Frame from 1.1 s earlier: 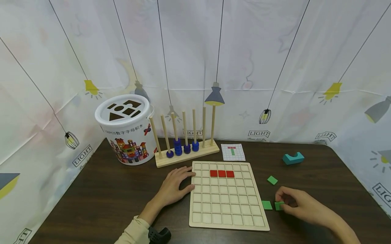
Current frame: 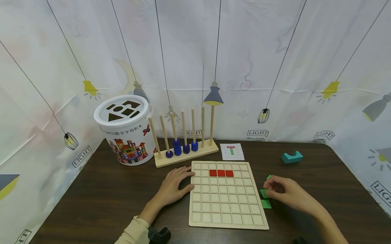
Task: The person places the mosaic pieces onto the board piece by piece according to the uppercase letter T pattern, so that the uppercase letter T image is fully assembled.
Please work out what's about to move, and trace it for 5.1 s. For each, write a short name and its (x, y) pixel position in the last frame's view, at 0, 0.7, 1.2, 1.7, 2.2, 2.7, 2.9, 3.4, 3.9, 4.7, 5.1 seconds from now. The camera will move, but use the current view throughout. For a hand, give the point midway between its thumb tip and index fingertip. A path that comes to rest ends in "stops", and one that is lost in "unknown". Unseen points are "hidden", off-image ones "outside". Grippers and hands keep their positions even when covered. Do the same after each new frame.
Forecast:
green square mosaic tile: (265, 194) (254, 188) (248, 182) (241, 179) (231, 178) (225, 179) stops
right hand: (270, 188) (260, 182) (254, 178) (247, 175) (238, 173) (232, 174) (232, 175) (231, 175) (230, 177) (236, 173) (247, 169)

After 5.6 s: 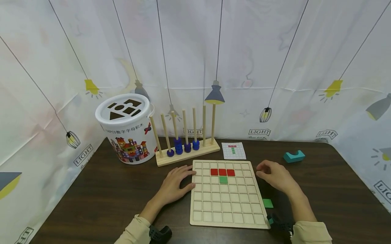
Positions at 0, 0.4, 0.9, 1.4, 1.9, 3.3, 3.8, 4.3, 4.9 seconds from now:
green square mosaic tile: hidden hidden (272, 177) (272, 177) (272, 175) (264, 171) (257, 172) (249, 173) (238, 178)
right hand: (261, 170) (267, 171) (276, 174) (278, 175) (277, 170) (268, 166) (261, 167) (254, 168) (245, 172)

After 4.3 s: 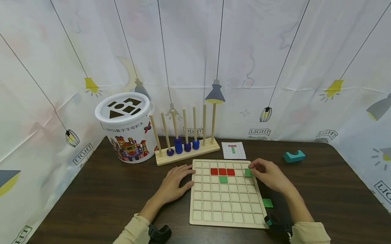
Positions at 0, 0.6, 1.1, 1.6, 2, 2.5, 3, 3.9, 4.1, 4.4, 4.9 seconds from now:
green square mosaic tile: (249, 173) (238, 177) (231, 181) (227, 186) (225, 187) stops
right hand: (255, 168) (245, 172) (238, 176) (235, 180) (233, 182) (232, 183) (233, 179) (240, 175) (246, 174) (251, 179) (264, 185)

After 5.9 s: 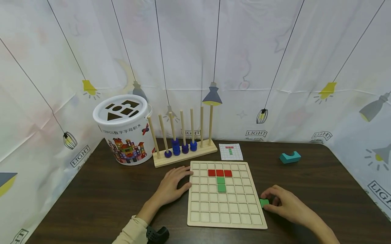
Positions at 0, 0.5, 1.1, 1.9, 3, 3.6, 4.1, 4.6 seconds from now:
green square mosaic tile: (264, 203) (266, 198) (261, 194) (247, 192) (230, 192) (227, 195) (224, 196) (223, 197)
right hand: (266, 199) (268, 191) (265, 187) (252, 187) (237, 187) (234, 190) (231, 191) (230, 192)

